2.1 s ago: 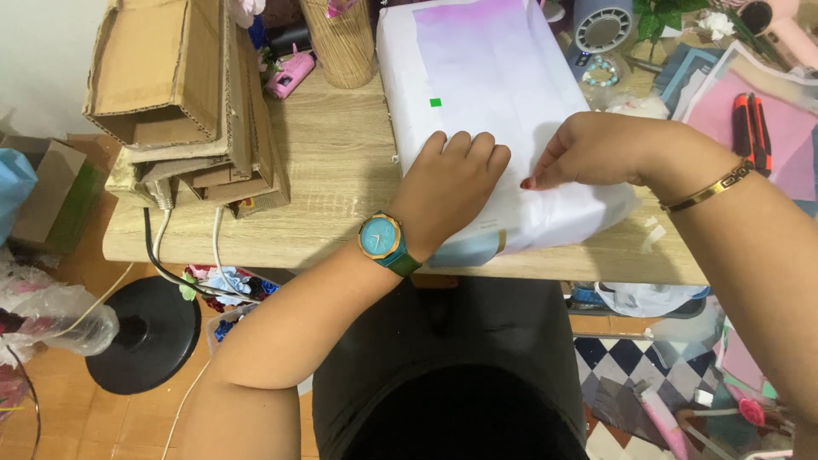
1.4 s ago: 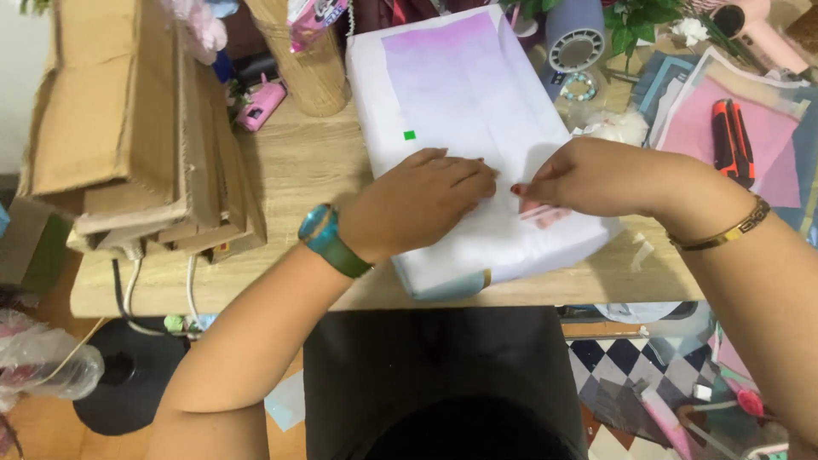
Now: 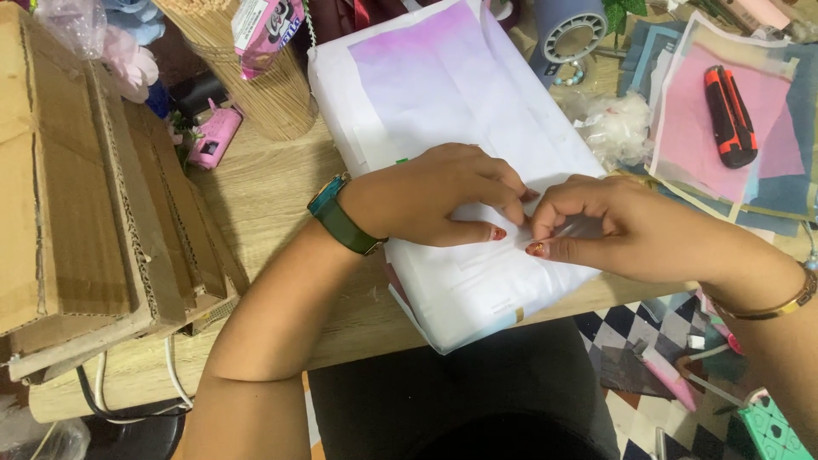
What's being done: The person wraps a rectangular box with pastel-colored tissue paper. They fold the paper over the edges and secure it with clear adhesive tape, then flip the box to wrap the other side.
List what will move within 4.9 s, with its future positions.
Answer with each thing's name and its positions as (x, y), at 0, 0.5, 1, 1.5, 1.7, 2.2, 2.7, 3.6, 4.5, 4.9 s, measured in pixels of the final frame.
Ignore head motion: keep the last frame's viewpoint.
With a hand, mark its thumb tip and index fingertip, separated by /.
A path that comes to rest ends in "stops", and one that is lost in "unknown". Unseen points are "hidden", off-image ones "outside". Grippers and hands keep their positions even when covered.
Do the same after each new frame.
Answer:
strip of clear tape: hidden hidden hidden (537, 235) (538, 233) (532, 240) (517, 246) (766, 251) (656, 125) (625, 122)
left hand: (498, 235)/(514, 230) (498, 238)/(515, 229) (523, 216)/(522, 227) (535, 248)/(515, 255) (529, 242)/(516, 243) (523, 277)/(514, 283) (494, 298)/(498, 286) outside/(805, 256) (653, 107)/(648, 111) (617, 109)/(607, 115)
right hand: (540, 255)/(535, 254) (554, 259)/(540, 256) (552, 247)/(538, 244) (559, 236)/(535, 241) (559, 231)/(537, 223) (552, 236)/(530, 214) (548, 236)/(531, 214) (775, 239)/(730, 219) (650, 132)/(650, 128) (626, 141)/(625, 123)

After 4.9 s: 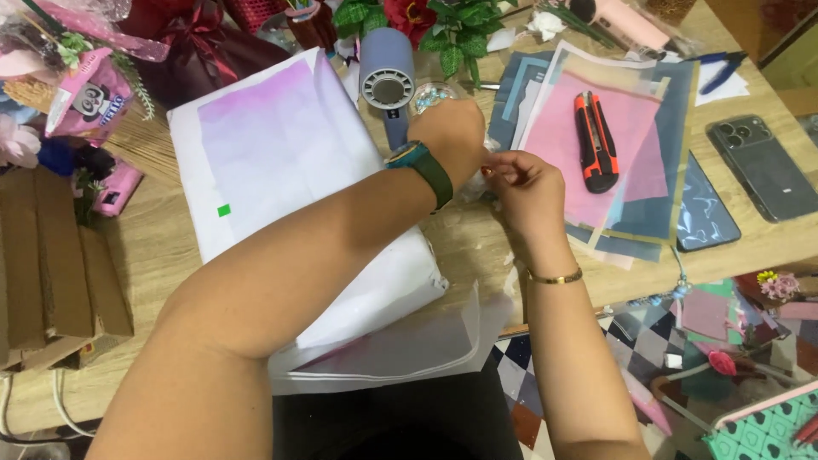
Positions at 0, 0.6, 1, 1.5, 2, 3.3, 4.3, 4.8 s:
left hand: (479, 147)/(471, 152) (456, 146)/(465, 152) (424, 224)/(425, 204) (213, 361)/(274, 345) (223, 422)/(249, 343) (291, 388)/(267, 387) (269, 393)/(259, 423) (289, 390)/(270, 397)
right hand: (489, 177)/(486, 160) (499, 193)/(481, 178) (507, 166)/(509, 170) (475, 349)/(456, 298) (352, 368)/(351, 342) (280, 349)/(293, 359) (275, 333)/(283, 340) (249, 364)/(238, 335)

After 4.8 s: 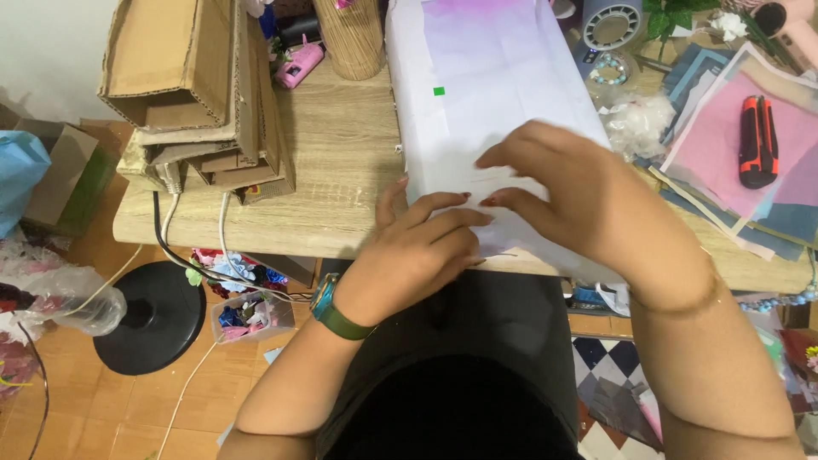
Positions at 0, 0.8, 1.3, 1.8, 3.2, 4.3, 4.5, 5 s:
strip of clear tape: hidden (473, 241) (476, 243) (493, 246) (641, 128) hidden hidden hidden
left hand: (475, 252)/(463, 250) (458, 222)/(461, 236) (454, 221)/(454, 238) (459, 230)/(460, 237) (520, 227)/(502, 216) (429, 229)/(409, 179) (426, 237)/(403, 217) (452, 211)/(445, 207)
right hand: (496, 199)/(485, 176) (490, 246)/(486, 243) (498, 241)/(488, 244) (511, 259)/(504, 267) (651, 138)/(651, 123) (525, 185)/(531, 176) (522, 189)/(539, 174) (612, 171)/(630, 169)

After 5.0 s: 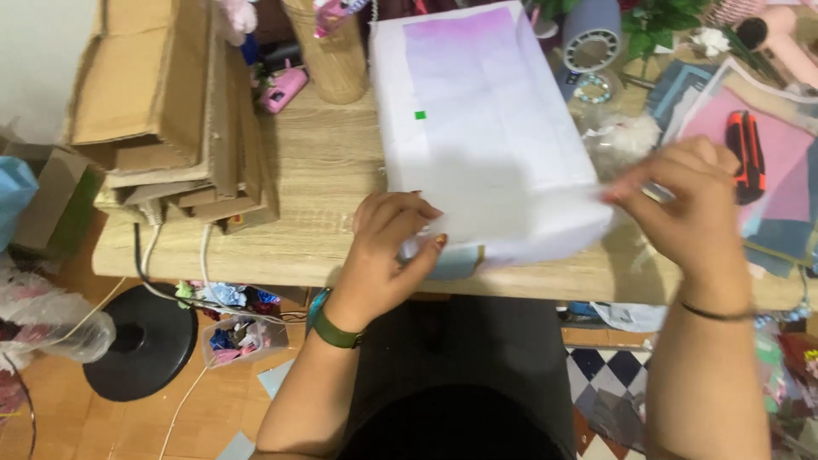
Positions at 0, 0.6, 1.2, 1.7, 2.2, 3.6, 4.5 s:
box wrapped in pastel tissue paper: (481, 133) (489, 139) (493, 133) (502, 150) (504, 150) (511, 145) (474, 163)
light blue paper piece with gold edge: (456, 262) (456, 262) (442, 274) hidden hidden hidden hidden
left hand: (438, 239)/(432, 233) (439, 223)/(388, 176) (425, 229)/(378, 191) (412, 252)/(386, 217) (425, 272)/(403, 233) (460, 249)/(442, 182) (384, 258)/(392, 227)
right hand: (601, 191)/(619, 189) (575, 254)/(612, 190) (553, 240)/(592, 175) (589, 234)/(624, 171) (539, 250)/(584, 158) (584, 248)/(601, 206) (488, 303)/(467, 221)

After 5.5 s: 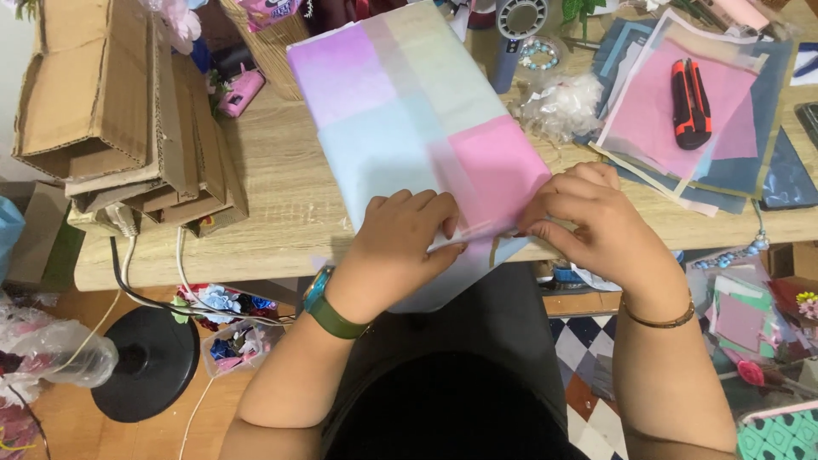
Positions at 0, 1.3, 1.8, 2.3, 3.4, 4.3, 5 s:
box wrapped in pastel tissue paper: (415, 134) (413, 134) (411, 136) (408, 134) (404, 136) stops
strip of clear tape: hidden hidden hidden (517, 246) (496, 222) (510, 184) (601, 82)
left hand: (455, 249)/(443, 235) (477, 226)/(446, 213) (475, 229)/(445, 213) (484, 233)/(487, 218) (492, 236)/(489, 245) (497, 185)/(517, 183) (588, 63)/(592, 76)
right hand: (526, 227)/(524, 232) (496, 257)/(506, 250) (531, 273)/(536, 276) (542, 237)/(545, 234) (497, 210)/(501, 205) (557, 186)/(529, 164) (606, 95)/(606, 92)

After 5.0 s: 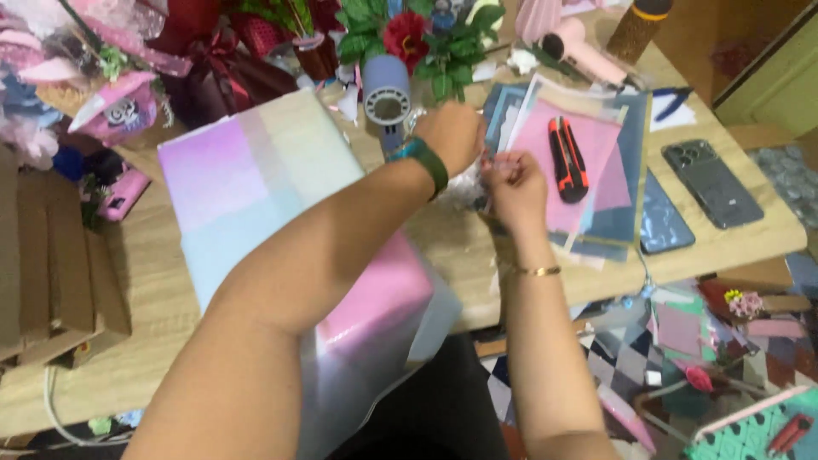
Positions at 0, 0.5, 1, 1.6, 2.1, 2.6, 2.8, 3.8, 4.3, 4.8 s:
box wrapped in pastel tissue paper: (291, 233) (291, 233) (291, 241) (272, 248) (273, 237) (275, 237) (273, 236) (267, 239) stops
light blue paper piece with gold edge: (437, 317) (437, 317) (437, 315) (438, 295) (425, 292) (412, 289) (425, 286) (473, 280) (398, 233) (384, 304)
strip of clear tape: (486, 156) (467, 162) hidden hidden hidden hidden hidden hidden hidden hidden
left hand: (470, 140)/(477, 150) (448, 144)/(458, 140) (417, 307)/(406, 252) (341, 368)/(362, 295) (346, 370)/(359, 310) (345, 367)/(367, 314) (345, 364)/(368, 312) (354, 390)/(353, 318) (378, 191)/(395, 178) (373, 207)/(358, 226)
right hand: (492, 167)/(492, 164) (472, 177)/(470, 175) (412, 342)/(427, 254) (422, 320)/(419, 265) (365, 286)/(362, 285) (366, 284)/(369, 281) (374, 283)/(375, 277) (464, 236)/(464, 234) (387, 215)/(396, 162) (378, 186)/(373, 174)

